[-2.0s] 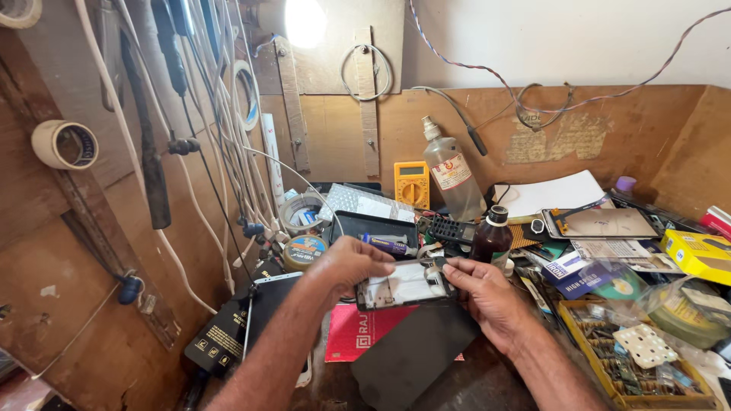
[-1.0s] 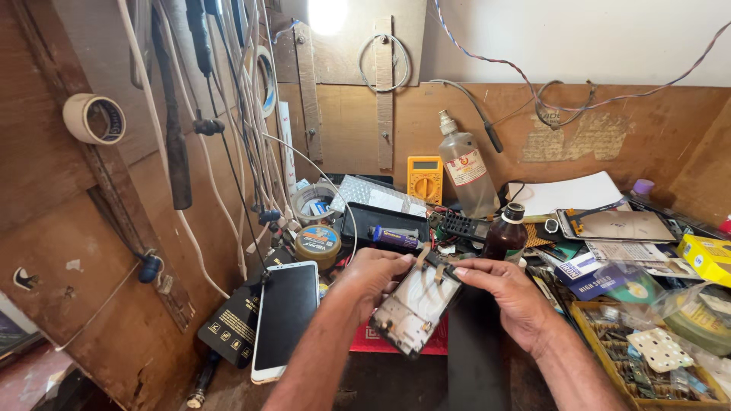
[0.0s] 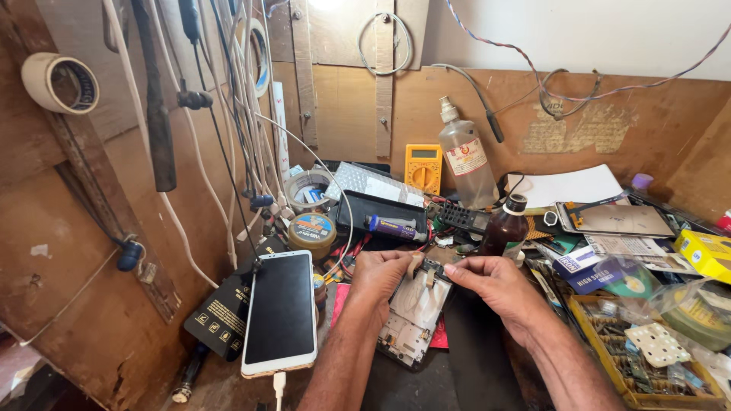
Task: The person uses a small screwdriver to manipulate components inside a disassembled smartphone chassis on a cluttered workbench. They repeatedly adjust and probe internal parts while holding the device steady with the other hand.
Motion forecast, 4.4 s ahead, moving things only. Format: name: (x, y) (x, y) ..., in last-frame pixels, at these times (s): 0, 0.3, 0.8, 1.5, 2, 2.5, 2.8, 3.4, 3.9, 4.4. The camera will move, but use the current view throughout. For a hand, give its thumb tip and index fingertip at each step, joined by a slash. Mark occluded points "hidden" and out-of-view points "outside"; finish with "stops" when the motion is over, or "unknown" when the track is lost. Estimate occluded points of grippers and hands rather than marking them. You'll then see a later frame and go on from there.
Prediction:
left hand: (418, 254)/(421, 259) (418, 257)/(420, 259) (418, 254)/(420, 260) (413, 253)/(417, 257) (414, 254)/(420, 257) (414, 257)/(421, 263) (416, 258)/(420, 264) (416, 271)/(427, 260) stops
right hand: (447, 270)/(444, 276) (443, 271)/(446, 280) (453, 274)/(448, 274) (448, 268)/(447, 271) (440, 271)/(442, 272) (443, 273)/(444, 274) (436, 267)/(433, 259) (427, 271)/(427, 259) stops

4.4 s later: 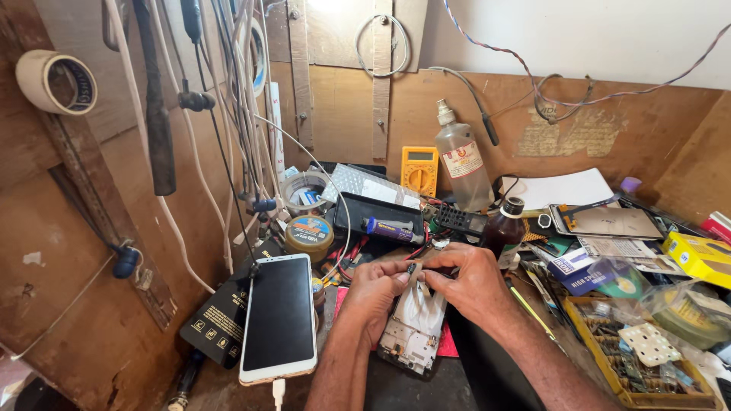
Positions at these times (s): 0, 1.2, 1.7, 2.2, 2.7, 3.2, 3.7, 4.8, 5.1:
left hand: (410, 277)/(421, 264) (413, 259)/(417, 262) (410, 258)/(416, 259) (412, 262)/(418, 258) (411, 266)/(417, 257) (419, 267)/(420, 258) (421, 270)/(421, 258) (420, 270)/(420, 252) (419, 272)/(413, 249)
right hand: (427, 276)/(425, 264) (447, 273)/(446, 276) (468, 264)/(453, 271) (457, 273)/(453, 275) (452, 276)/(454, 282) (450, 276)/(449, 281) (445, 278)/(447, 286) (449, 279)/(447, 286) (444, 284)/(448, 287)

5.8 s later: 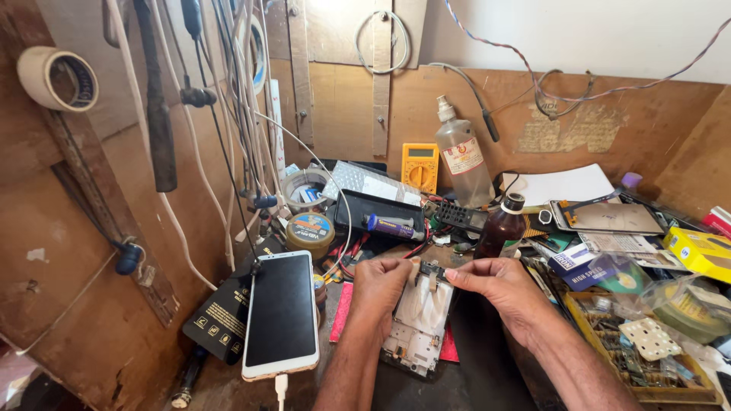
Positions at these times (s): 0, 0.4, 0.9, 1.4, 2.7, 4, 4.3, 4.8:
disassembled smartphone chassis: (419, 319) (422, 322) (420, 320) (426, 325) (425, 321) (420, 334) stops
left hand: (415, 261)/(421, 267) (421, 264)/(422, 278) (416, 262)/(424, 277) (426, 290)/(429, 271) (422, 287)/(425, 266) (432, 289)/(437, 286) stops
right hand: (450, 277)/(451, 279) (435, 272)/(439, 278) (434, 275)/(439, 277) (436, 274)/(435, 274) (437, 259)/(440, 272) (495, 301)/(498, 295) (488, 307)/(489, 298) (478, 299)/(483, 295)

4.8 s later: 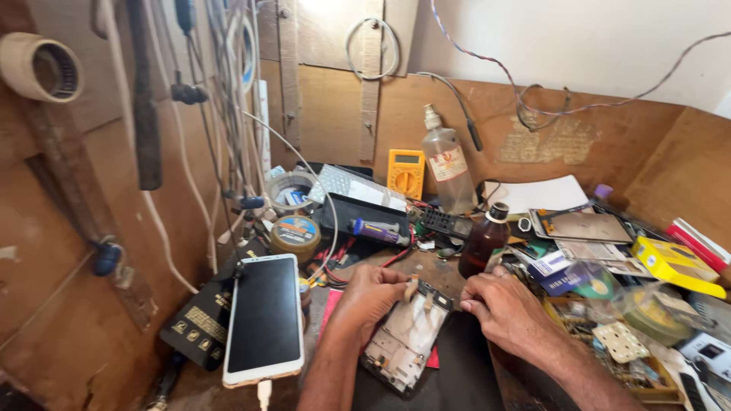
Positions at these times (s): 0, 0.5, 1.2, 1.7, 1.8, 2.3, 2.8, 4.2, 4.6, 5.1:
right hand: (464, 303)/(469, 300) (435, 259)/(439, 268) (418, 267)/(419, 272) (415, 270)/(417, 270) (415, 272)/(418, 268) (414, 272)/(415, 271) stops

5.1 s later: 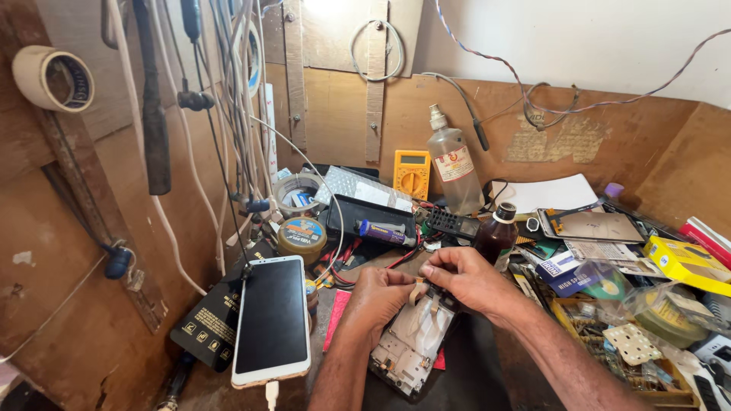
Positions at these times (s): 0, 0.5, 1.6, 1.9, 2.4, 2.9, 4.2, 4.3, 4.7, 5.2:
small yellow-green screwdriver: hidden hidden (525, 318) (525, 319) (518, 275) (458, 244) (443, 249) (441, 249) (440, 246) (435, 246)
right hand: (424, 272)/(423, 278) (420, 273)/(424, 279) (551, 248)/(552, 256) (515, 308)/(526, 301) (509, 278)/(520, 266) (461, 245)/(474, 202) (442, 257)/(451, 219) (437, 254)/(448, 219) (429, 249)/(434, 232) (418, 249)/(441, 232)

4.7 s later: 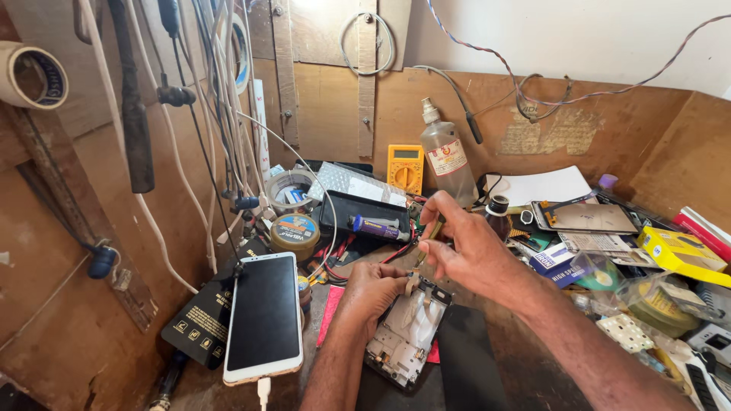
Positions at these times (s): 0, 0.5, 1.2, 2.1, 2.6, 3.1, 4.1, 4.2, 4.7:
small yellow-green screwdriver: (429, 240) (424, 241) (423, 238) (421, 241) (423, 238) (421, 244) (422, 246) (423, 244) (417, 231)
right hand: (419, 243)/(424, 226) (408, 243)/(431, 226) (425, 252)/(421, 236) (415, 248)/(431, 237) (429, 248)/(422, 236) (433, 249)/(429, 245) (424, 249)/(437, 241) (424, 251)/(425, 233) (404, 231)/(411, 201)

